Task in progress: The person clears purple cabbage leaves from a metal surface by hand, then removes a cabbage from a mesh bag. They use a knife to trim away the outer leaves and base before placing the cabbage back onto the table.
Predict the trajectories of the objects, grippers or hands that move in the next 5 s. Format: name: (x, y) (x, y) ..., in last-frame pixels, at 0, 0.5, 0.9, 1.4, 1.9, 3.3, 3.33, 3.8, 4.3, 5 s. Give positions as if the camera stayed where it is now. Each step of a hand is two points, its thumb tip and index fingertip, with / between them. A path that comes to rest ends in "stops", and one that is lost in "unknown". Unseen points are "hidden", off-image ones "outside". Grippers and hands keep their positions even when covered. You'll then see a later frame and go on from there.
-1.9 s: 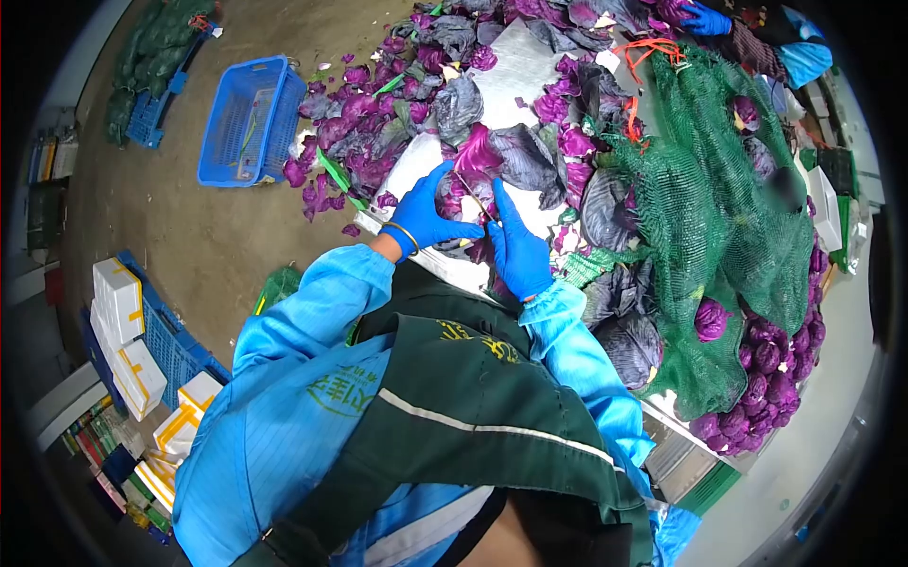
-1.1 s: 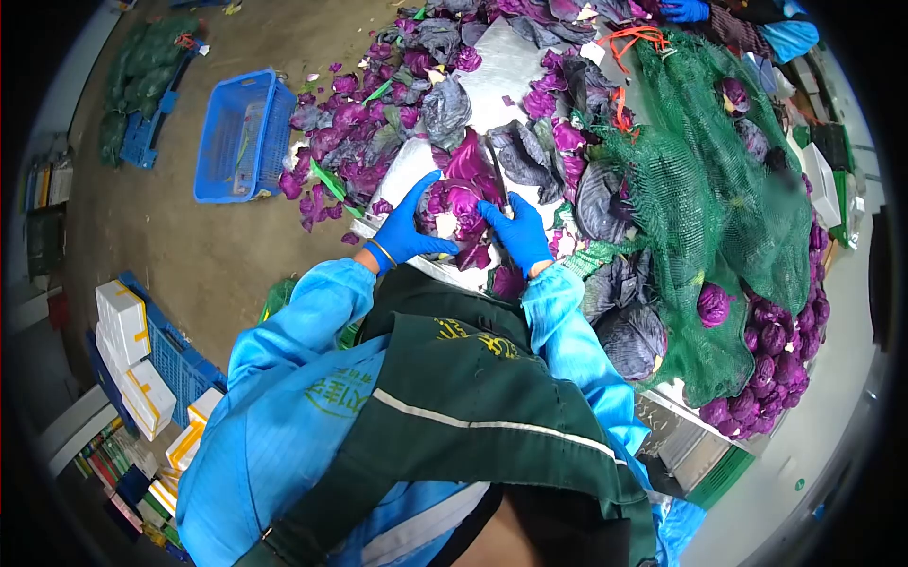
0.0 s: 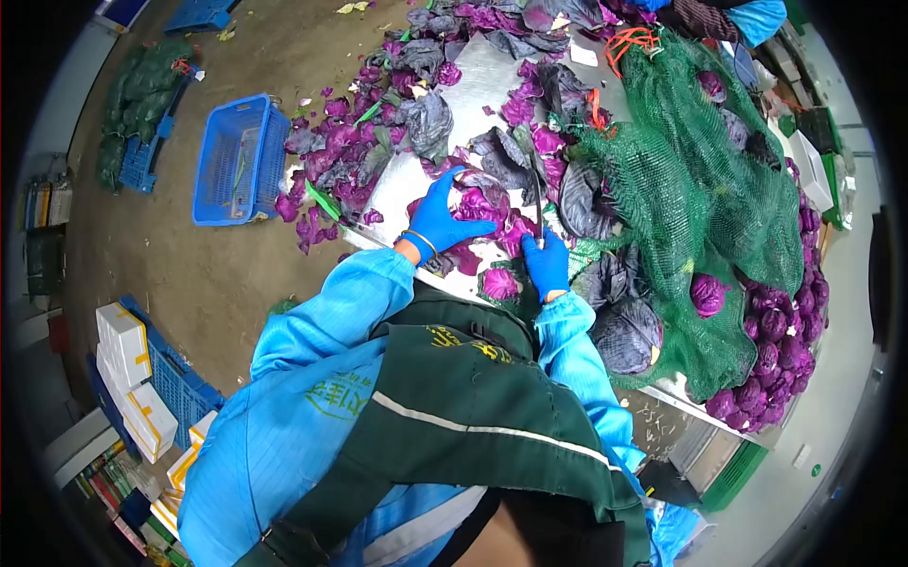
purple cabbage: (475, 208) (478, 209) (465, 209) (462, 208) (462, 213) (450, 192) (450, 192) (454, 191) (453, 192) (466, 203)
knife with wooden handle: (539, 215) (509, 201) (562, 188) (502, 194) (507, 198) (534, 182) (527, 183) (502, 183) (522, 187) (558, 190)
left hand: (489, 229)/(458, 167) (494, 241)/(477, 170) (470, 238)/(452, 175) (467, 234)/(443, 176) (466, 240)/(445, 176) (460, 193)/(428, 169) (461, 191)/(428, 169) (462, 194)/(425, 175) (455, 188)/(436, 174) (456, 211)/(453, 173)
right hand: (525, 230)/(534, 225) (500, 223)/(507, 183) (545, 204)/(558, 184) (498, 218)/(503, 210) (498, 220)/(504, 212) (507, 196)/(510, 198) (498, 201)/(506, 199) (482, 213)/(503, 190) (494, 208)/(518, 174) (536, 209)/(540, 209)

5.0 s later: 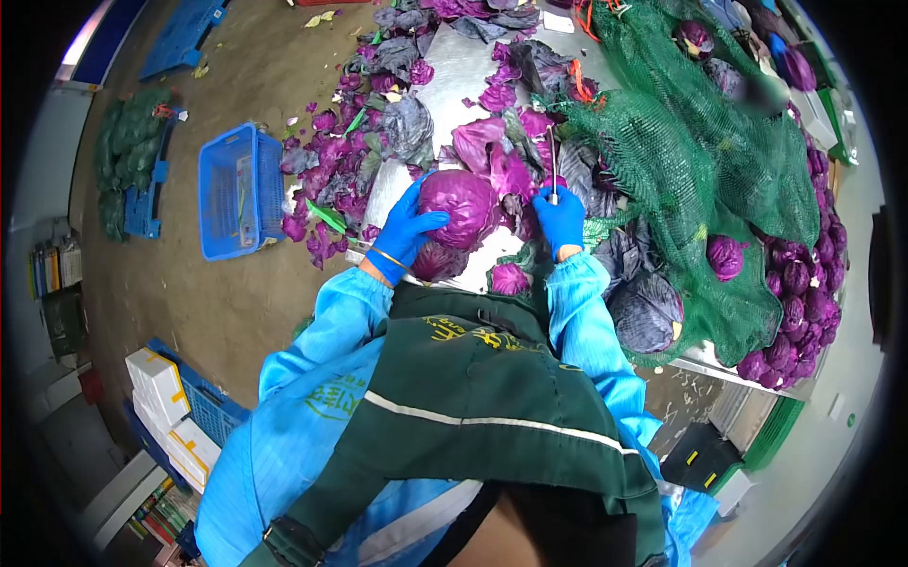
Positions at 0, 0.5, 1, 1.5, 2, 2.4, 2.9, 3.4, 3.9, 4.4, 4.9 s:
purple cabbage: (457, 207) (445, 194) (450, 194) (450, 194) (443, 182) (437, 174) (440, 180) (446, 200) (438, 193) (439, 185) (447, 196)
knife with wooden handle: (553, 173) (511, 173) (508, 170) (486, 174) (549, 189) (505, 169) (519, 165) (499, 187) (553, 169) (449, 199) (524, 154)
left hand: (447, 218)/(439, 177) (436, 195)/(429, 173) (433, 187)/(435, 173) (444, 188)/(438, 174) (409, 180)/(431, 169) (448, 184)/(408, 144) (436, 178)/(419, 155) (416, 172)/(445, 178) (364, 177)/(433, 170) (393, 162)/(442, 160) (394, 179)/(445, 175)
right hand: (533, 197)/(538, 196) (485, 204)/(495, 188) (478, 198)/(498, 176) (484, 197)/(494, 172) (518, 194)/(524, 194) (483, 189)/(489, 177) (493, 193)/(496, 185) (484, 200)/(481, 153) (539, 179)/(549, 159) (471, 227)/(474, 167) (517, 178)/(523, 161)

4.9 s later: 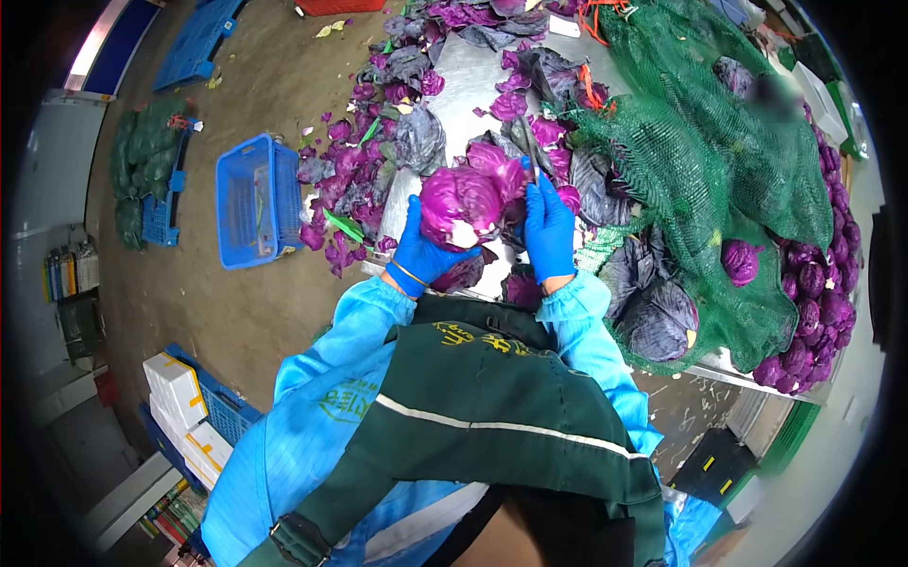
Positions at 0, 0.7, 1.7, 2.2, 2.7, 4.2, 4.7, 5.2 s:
purple cabbage: (460, 208) (449, 207) (486, 194) (444, 203) (417, 222) (828, 264) hidden hidden
purple cabbage with dark outer leaves: (661, 322) (661, 322) (661, 322) (661, 322) (661, 322) (673, 309) (673, 314) (487, 243)
knife with wooden handle: (535, 164) (519, 182) (543, 196) (569, 182) (447, 223) (801, 271) (708, 314) (571, 258)
left hand: (407, 192)/(458, 187) (425, 199)/(437, 177) (465, 260)/(447, 126) (432, 242)/(433, 181) (392, 262)/(408, 204) (675, 338)/(676, 269) (678, 338)/(671, 274) (499, 246)/(476, 207)
right hand: (529, 189)/(534, 171) (489, 202)/(494, 194) (539, 205)/(518, 202) (512, 197)/(522, 168) (463, 257)/(466, 190) (824, 273)/(820, 267) (693, 327)/(691, 312) (563, 300)/(573, 254)

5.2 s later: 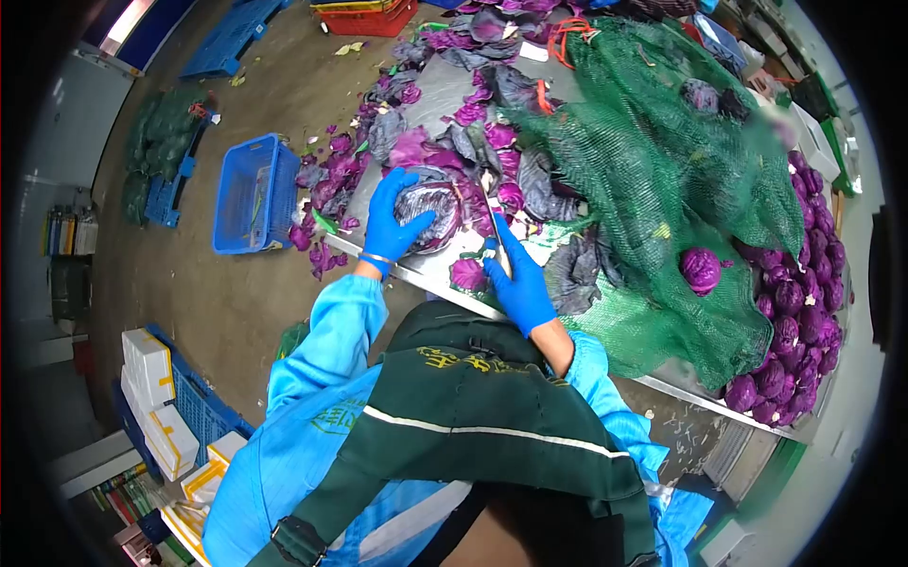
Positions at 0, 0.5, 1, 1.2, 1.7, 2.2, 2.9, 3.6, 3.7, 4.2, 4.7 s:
purple cabbage with dark outer leaves: (424, 213) (423, 206) (427, 203) (416, 200) (402, 212) (412, 201) (424, 197) (413, 191) (417, 191) (418, 195) (432, 190)
knife with wooden handle: (494, 224) (466, 221) (473, 181) (475, 168) (436, 143) (445, 182) (470, 164) (427, 175) (418, 173) (451, 124) (520, 169)
left hand: (432, 213)/(415, 177) (428, 192)/(407, 164) (434, 198)/(419, 164) (419, 195)/(405, 165) (435, 227)/(364, 212) (415, 195)/(377, 188) (428, 206)/(382, 194) (410, 192)/(378, 172) (414, 194)/(380, 174) (407, 204)/(372, 187) (435, 216)/(413, 150)
right hand: (485, 264)/(496, 221) (464, 235)/(471, 230) (465, 214)/(471, 202) (465, 182)/(467, 187) (411, 159)/(425, 169) (446, 193)/(447, 162) (476, 182)/(466, 147) (443, 184)/(422, 150) (439, 180)/(421, 148) (453, 133)/(455, 140) (525, 196)/(528, 174)

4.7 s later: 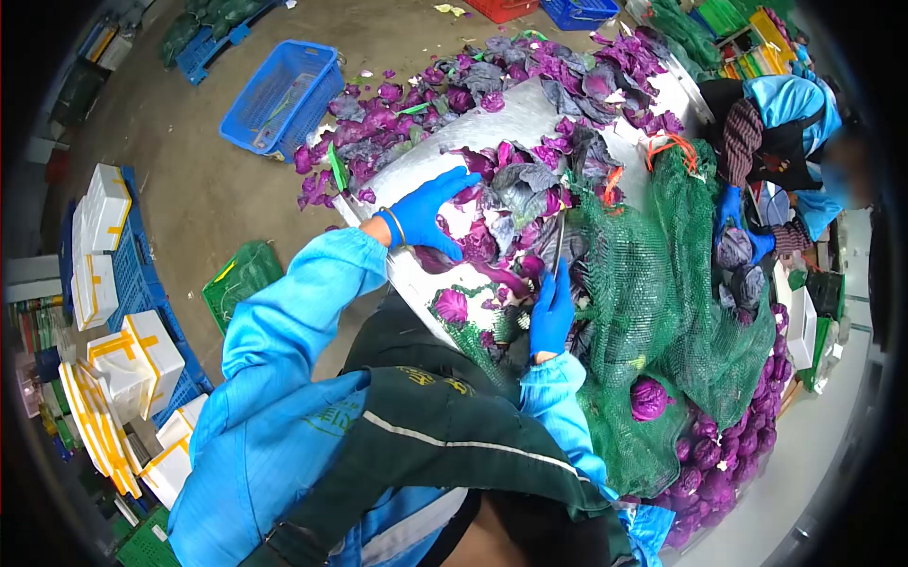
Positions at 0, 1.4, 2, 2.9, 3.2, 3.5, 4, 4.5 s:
purple cabbage with dark outer leaves: (470, 220) (460, 205) (456, 206) (456, 210) (470, 211) (466, 206) (468, 200) (464, 196)
knife with wooden handle: (559, 248) (486, 195) (535, 203) (538, 159) (532, 190) (475, 193) (500, 180) hidden
left hand: (460, 251)/(476, 173) (467, 241)/(442, 163) (462, 234)/(424, 177) (445, 249)/(438, 169) (477, 236)/(426, 180) (483, 242)/(441, 174) (468, 228)/(443, 155) (487, 229)/(430, 178)
right hand: (550, 276)/(563, 256) (494, 216)/(504, 182) (530, 224)/(541, 208) (534, 172)/(540, 169) (521, 203)/(542, 158) (472, 209)/(479, 164) (497, 202)/(499, 174) (483, 204)/(483, 159)

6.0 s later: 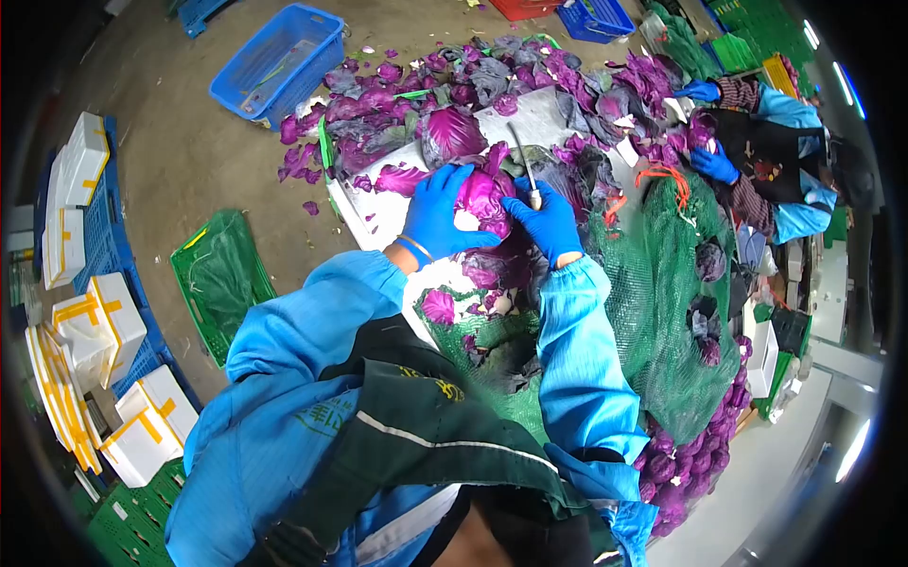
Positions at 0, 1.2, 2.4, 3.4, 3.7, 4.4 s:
purple cabbage with dark outer leaves: (480, 203) (442, 222) (438, 232) (430, 202) (428, 194) (402, 156)
knife with wooden handle: (528, 176) (496, 226) (506, 234) (494, 211) (515, 215) (541, 248)
left hand: (492, 238)/(469, 166) (453, 252)/(412, 184) (444, 254)/(410, 194) (428, 233)/(409, 156) (414, 213)/(407, 144) (353, 136)/(402, 139)
right hand: (507, 198)/(519, 184) (471, 254)/(478, 231) (482, 259)/(493, 243) (462, 229)/(483, 225) (486, 222)/(490, 224) (506, 248)/(525, 240)

